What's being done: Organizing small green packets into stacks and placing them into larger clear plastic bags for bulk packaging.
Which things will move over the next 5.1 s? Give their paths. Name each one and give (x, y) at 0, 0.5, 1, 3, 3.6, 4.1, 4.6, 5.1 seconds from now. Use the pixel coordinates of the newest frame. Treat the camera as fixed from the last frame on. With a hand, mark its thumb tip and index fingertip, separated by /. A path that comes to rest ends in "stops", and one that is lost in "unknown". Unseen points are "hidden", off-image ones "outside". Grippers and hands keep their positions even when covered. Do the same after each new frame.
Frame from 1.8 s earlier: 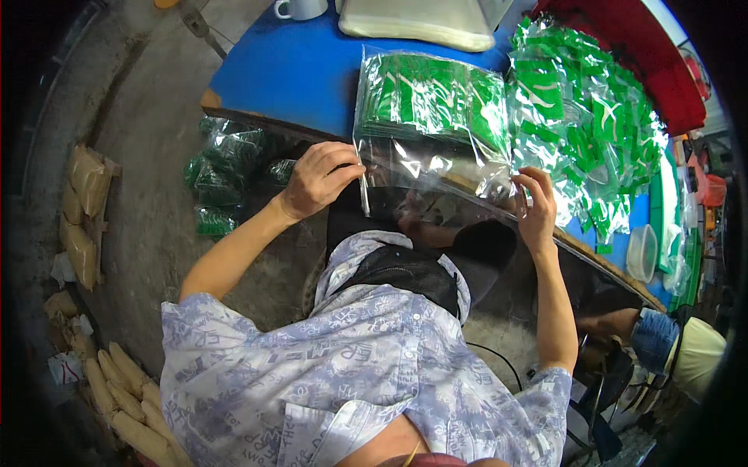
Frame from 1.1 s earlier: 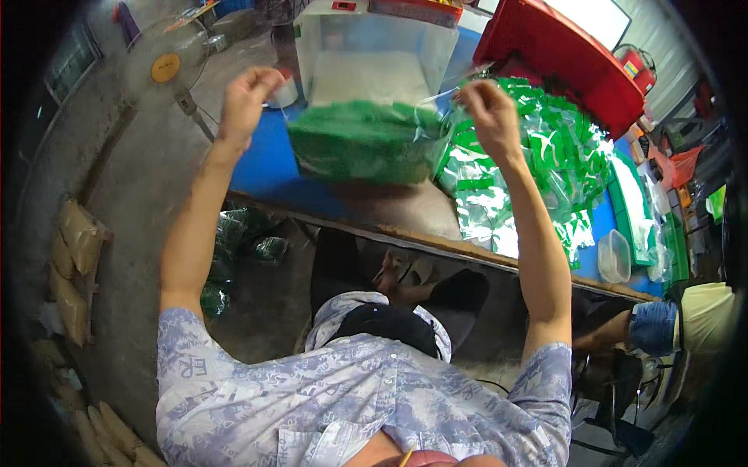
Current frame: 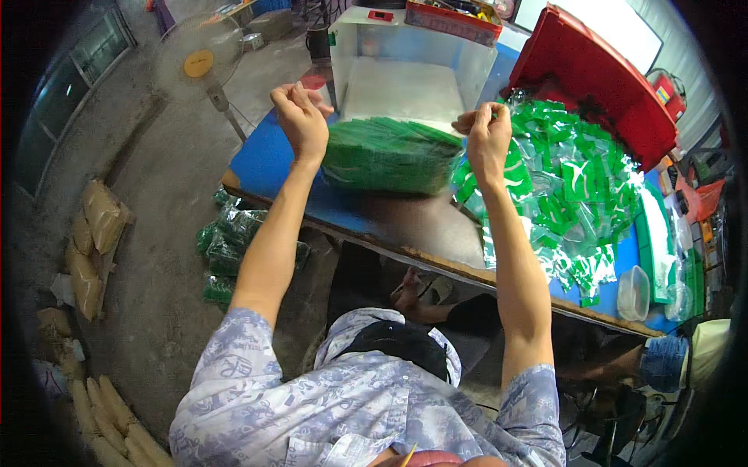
clear bag filled with green packets: (390, 152) (377, 196) (378, 203) (221, 224) hidden hidden hidden hidden
stack of green packets: hidden hidden hidden hidden hidden hidden (510, 257) (449, 254)
left hand: (302, 87)/(301, 91) (289, 180)/(287, 190) (308, 191)/(301, 205) (225, 257)/(247, 248) (422, 304)/(407, 309) (445, 311)/(434, 312) (463, 277)/(464, 283) (443, 268)/(445, 265)
right hand: (485, 102)/(478, 108) (446, 200)/(441, 219) (437, 206)/(440, 228) (579, 175)/(587, 184) (478, 331)/(478, 328) (530, 262)/(547, 248) (476, 291)/(495, 264) (477, 282)/(482, 257)

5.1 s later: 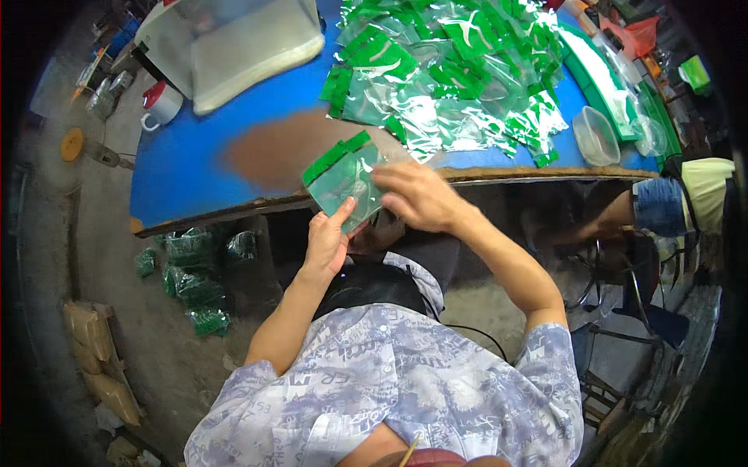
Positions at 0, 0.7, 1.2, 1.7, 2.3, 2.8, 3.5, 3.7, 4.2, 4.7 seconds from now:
stack of green packets: (346, 181) (356, 178) (344, 194) (341, 195) (324, 201) (310, 203) (306, 207) (299, 198) (270, 209) (262, 188)
small green packet: hidden hidden hidden hidden hidden hidden hidden hidden (390, 170) (464, 242)
left hand: (349, 198)/(353, 192) (352, 201)/(359, 194) (347, 210)/(349, 198) (347, 214)/(349, 200) (334, 222)/(337, 208) (316, 218)/(326, 205) (306, 234)/(319, 215) (301, 224)/(313, 203) (269, 241)/(273, 219) (246, 215)/(259, 207)
right hand: (391, 195)/(383, 167) (370, 222)/(364, 186) (390, 201)/(386, 166) (401, 169)/(411, 136) (395, 174)/(403, 163) (365, 184)/(360, 155) (396, 127)/(387, 126) (357, 185)/(351, 186) (389, 174)/(387, 160) (464, 226)/(459, 231)

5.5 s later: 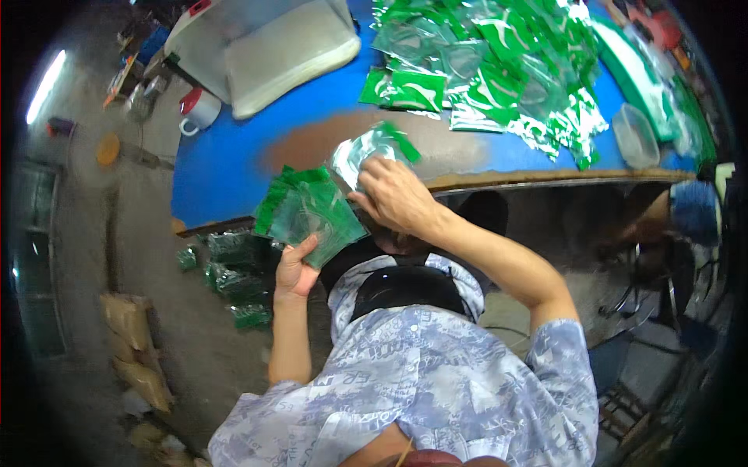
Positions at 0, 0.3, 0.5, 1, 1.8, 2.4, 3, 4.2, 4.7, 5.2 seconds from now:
stack of green packets: (307, 214) (335, 206) (335, 217) (341, 208) (297, 210) (305, 216) (309, 208) (337, 134) (330, 126) (328, 144)
left hand: (314, 238)/(311, 213) (333, 233)/(331, 212) (335, 242)/(334, 220) (349, 231)/(345, 210) (317, 227)/(301, 210) (331, 230)/(321, 212) (308, 241)/(306, 218) (333, 172)/(291, 122) (349, 162)/(291, 106) (345, 180)/(330, 147)
right hand: (353, 194)/(370, 177) (396, 106)/(403, 91) (420, 107)/(427, 88) (373, 175)/(370, 154) (369, 143)/(373, 148) (323, 178)/(325, 167) (340, 128)/(360, 100) (347, 165)/(355, 112) (350, 162)/(361, 116) (351, 190)/(357, 142)

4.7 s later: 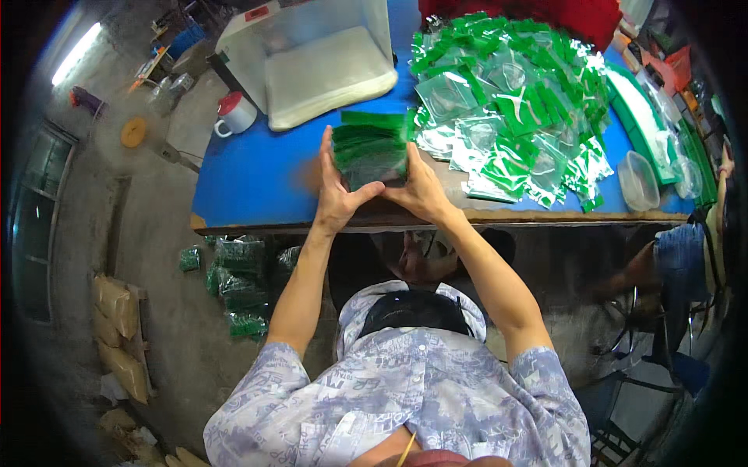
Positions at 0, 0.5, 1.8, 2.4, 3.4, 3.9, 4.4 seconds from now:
stack of green packets: (370, 152) (365, 169) (353, 231) (367, 225) (341, 225) (340, 240) (361, 233)
left hand: (384, 187)/(337, 127) (376, 203)/(366, 171) (361, 260)/(358, 235) (363, 255)/(362, 234) (340, 254)/(343, 235) (331, 261)/(336, 241) (356, 258)/(357, 236)
right hand: (383, 188)/(398, 147) (380, 213)/(391, 170) (417, 218)/(405, 209) (422, 165)/(433, 142) (384, 223)/(375, 205) (409, 202)/(397, 181) (414, 191)/(432, 163)

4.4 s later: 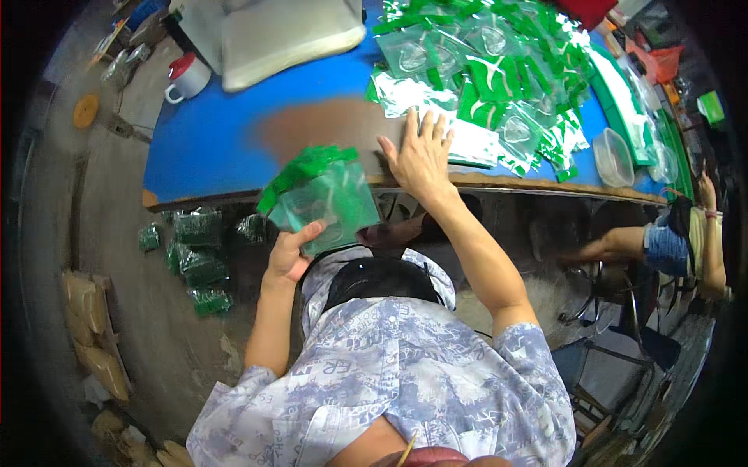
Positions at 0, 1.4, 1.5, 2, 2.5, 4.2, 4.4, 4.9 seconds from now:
stack of green packets: (320, 200) (298, 191) (301, 189) (299, 195) (277, 197) (343, 115) (349, 122) (322, 127)
left hand: (316, 228)/(316, 203) (290, 231)/(298, 208) (291, 232)/(301, 207) (298, 230)/(307, 206) (284, 232)/(287, 202) (348, 155)/(315, 94) (347, 165)/(303, 91) (343, 154)/(324, 104)
right hand: (376, 153)/(396, 124) (368, 138)/(372, 118) (392, 112)/(417, 89) (380, 117)/(395, 104) (319, 143)/(326, 126) (364, 131)/(376, 89) (359, 141)/(367, 94) (330, 147)/(319, 68)

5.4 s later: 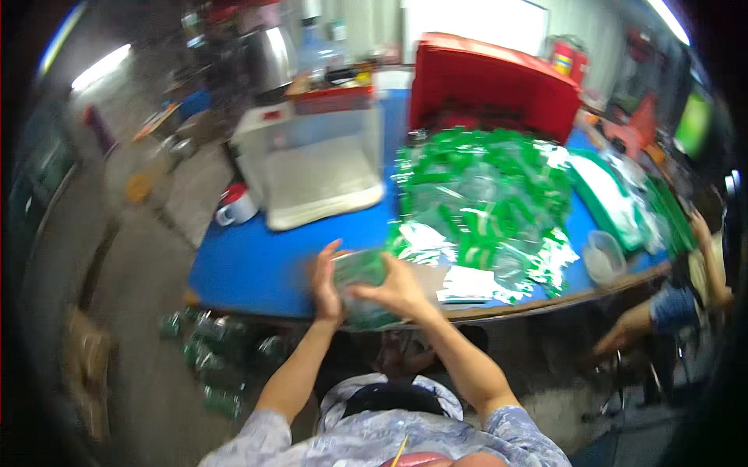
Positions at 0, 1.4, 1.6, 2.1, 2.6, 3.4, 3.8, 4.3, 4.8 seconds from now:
stack of green packets: (365, 286) (395, 285) (400, 285) (383, 289) (374, 266) (353, 297) (375, 320) (370, 298) (336, 288)
large clear plastic bag: hidden (324, 182) (325, 250) (392, 278) (360, 288) (363, 311) (386, 312) (388, 305) (357, 306)
left hand: (321, 257)/(334, 242) (312, 191)/(304, 195) (331, 235)/(320, 239) (394, 266)/(383, 268) (436, 320)/(422, 316) (399, 245)/(409, 232) (430, 278)/(423, 225) (321, 276)/(339, 275) (293, 276)/(306, 273)
right hand: (352, 288)/(366, 261) (412, 273)/(399, 269) (408, 273)/(401, 267) (386, 262)/(380, 263) (374, 262)/(373, 260) (347, 285)/(346, 281) (361, 295)/(358, 291) (381, 256)/(373, 260) (384, 259)/(333, 264)

